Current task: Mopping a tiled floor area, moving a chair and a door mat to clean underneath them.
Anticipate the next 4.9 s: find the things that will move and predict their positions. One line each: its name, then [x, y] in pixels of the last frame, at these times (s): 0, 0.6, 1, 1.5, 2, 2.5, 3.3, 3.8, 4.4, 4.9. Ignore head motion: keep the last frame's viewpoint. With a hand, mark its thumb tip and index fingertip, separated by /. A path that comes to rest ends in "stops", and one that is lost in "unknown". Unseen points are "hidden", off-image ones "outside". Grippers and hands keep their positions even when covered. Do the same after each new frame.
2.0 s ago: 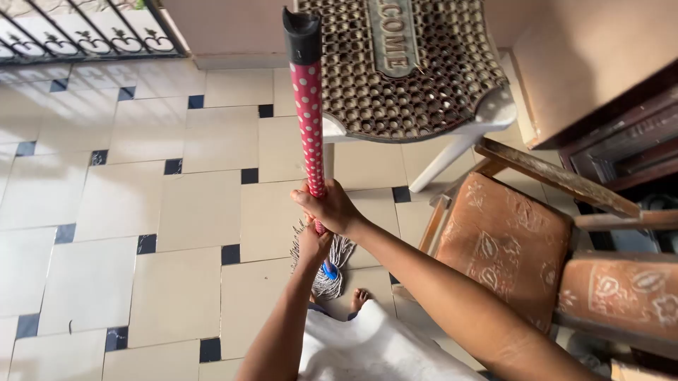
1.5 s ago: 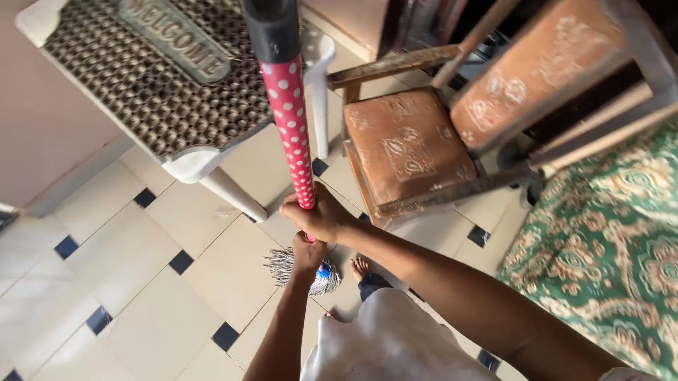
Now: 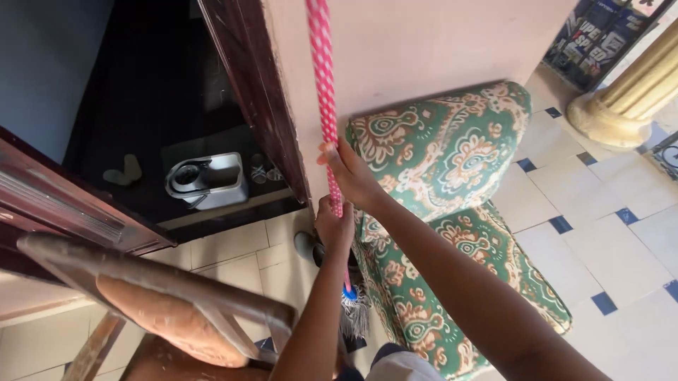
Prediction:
mop with pink polka-dot handle: [334, 185] [349, 123] [262, 230] stops
wooden armchair with orange cushions: [169, 333] [169, 333] [169, 333] [169, 333] [240, 333] [221, 364] outside outside outside outside
left hand: [348, 201]/[333, 196] [370, 164]/[359, 146] [206, 229]/[180, 213] [240, 348]/[217, 343] outside outside outside outside outside outside
right hand: [328, 147]/[322, 149] [347, 120]/[369, 101] [182, 208]/[166, 190] [155, 302]/[143, 264] outside outside unknown

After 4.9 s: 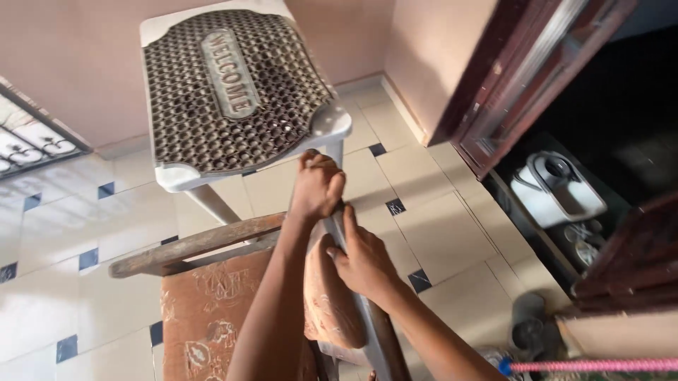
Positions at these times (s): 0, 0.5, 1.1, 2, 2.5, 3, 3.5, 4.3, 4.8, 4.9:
wooden armchair with orange cushions: [302, 312] [239, 298] [230, 315] [159, 283] [161, 270] [111, 259] [57, 242] [109, 216] stops
brown rubber WELCOME door mat: [233, 85] [233, 85] [233, 85] [233, 85] [233, 85] [233, 85] [233, 85] [270, 86] [257, 105] [261, 110]
white plastic table: [239, 101] [239, 101] [239, 101] [239, 101] [239, 101] [239, 101] [239, 101] [274, 90] [260, 105] [261, 108]
left hand: [342, 184]/[335, 190] [227, 149]/[228, 163] [233, 193]/[200, 158] [46, 147]/[2, 138] [51, 137]/outside outside [44, 103]/[22, 88] [212, 162]/[193, 170] [224, 189]/[213, 199] [234, 201]/[219, 213]
right hand: [331, 249]/[353, 204] [232, 214]/[242, 173] [245, 256]/[238, 206] [72, 180]/[67, 157] [79, 167]/[68, 144] [19, 144]/[12, 129] [68, 146]/[74, 136] [252, 143]/[256, 127] [262, 160]/[265, 151] [267, 167]/[270, 157]

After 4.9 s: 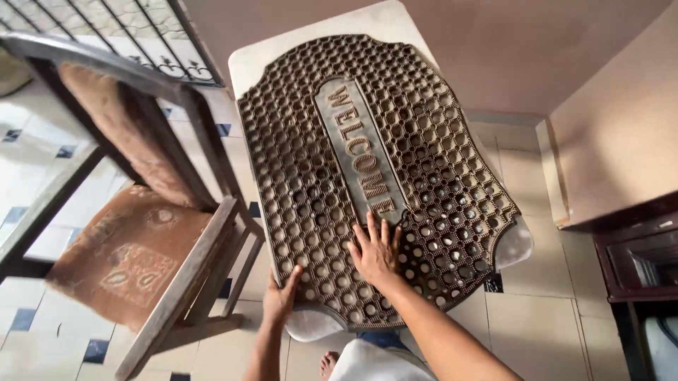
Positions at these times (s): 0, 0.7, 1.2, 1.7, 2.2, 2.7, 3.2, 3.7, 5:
brown rubber WELCOME door mat: [366, 169] [376, 206] [384, 232] [393, 290] [408, 254] [415, 261] [370, 363] outside outside
white plastic table: [366, 161] [373, 197] [385, 220] [391, 275] [403, 245] [421, 253] [398, 336] [398, 351] outside
left hand: [298, 273]/[276, 266] [327, 330]/[300, 323] [297, 329]/[282, 329] outside [559, 358]/[531, 366] [548, 376]/[519, 346] outside [524, 373]/[482, 357] outside
right hand: [349, 243]/[355, 225] [378, 294]/[377, 269] [370, 342]/[363, 307] [452, 338]/[462, 300] [493, 270]/[506, 235] [477, 302]/[493, 274] outside [485, 211]/[487, 181] outside

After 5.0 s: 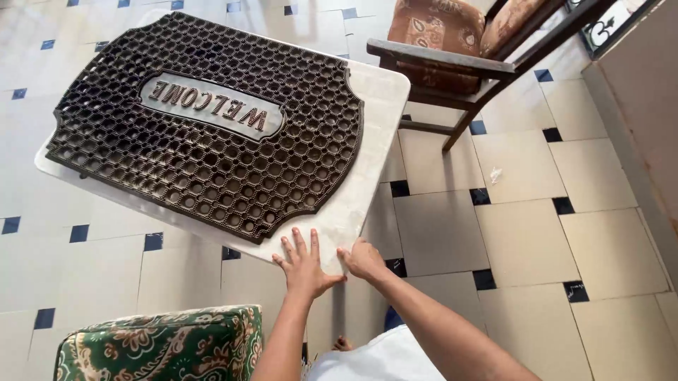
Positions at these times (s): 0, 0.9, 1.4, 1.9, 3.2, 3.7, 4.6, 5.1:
wooden armchair with orange cushions: [466, 42] [466, 42] [466, 42] [466, 42] [532, 72] [539, 69] [581, 64] [589, 60]
brown rubber WELCOME door mat: [210, 114] [187, 82] [210, 27] [273, 35] hidden hidden hidden hidden
white plastic table: [233, 127] [219, 94] [238, 54] [289, 38] stops
left hand: [344, 280]/[310, 229] [287, 228]/[262, 183] [338, 167]/[312, 135] [438, 115]/[445, 95] outside outside outside outside
right hand: [338, 250]/[361, 245] [315, 193]/[293, 166] [392, 149]/[391, 121] [482, 108]/[508, 96] outside outside outside outside

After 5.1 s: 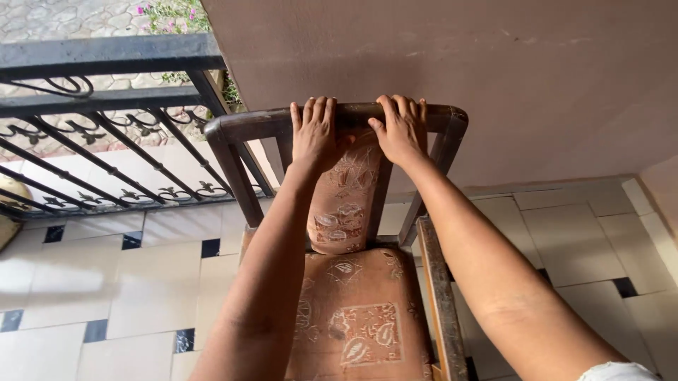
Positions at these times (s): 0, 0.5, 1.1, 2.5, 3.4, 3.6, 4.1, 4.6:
wooden armchair with orange cushions: [344, 254] [327, 243] [345, 255] hidden hidden hidden hidden hidden
left hand: [353, 139]/[329, 95] [351, 157]/[333, 98] [356, 169]/[357, 123] outside unknown
right hand: [373, 119]/[382, 99] [375, 118]/[381, 94] [376, 160]/[394, 115] outside unknown

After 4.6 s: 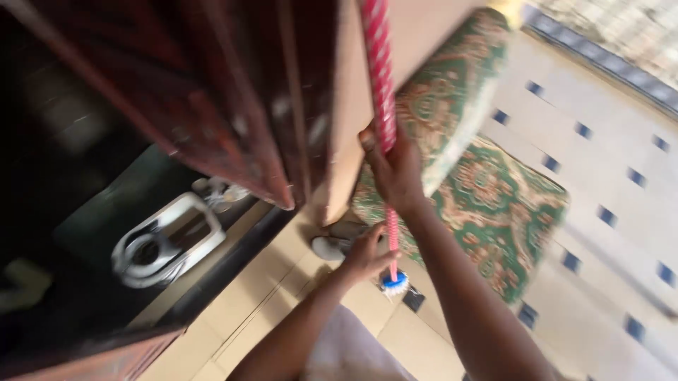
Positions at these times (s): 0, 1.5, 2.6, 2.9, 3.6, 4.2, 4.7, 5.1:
mop with pink polka-dot handle: [389, 159] [191, 229] [178, 203] [147, 180] [123, 210] [126, 218] [136, 232] [147, 224]
left hand: [400, 254]/[390, 224] [104, 209]/[105, 195] [88, 234]/[60, 229] [96, 230]/[79, 214] [110, 211]/[54, 204] [106, 210]/[100, 215] [107, 213]/[111, 226] [112, 209]/[109, 219]
right hand: [362, 131]/[372, 124] [49, 187]/[48, 161] [62, 167]/[74, 172] outside outside outside outside outside

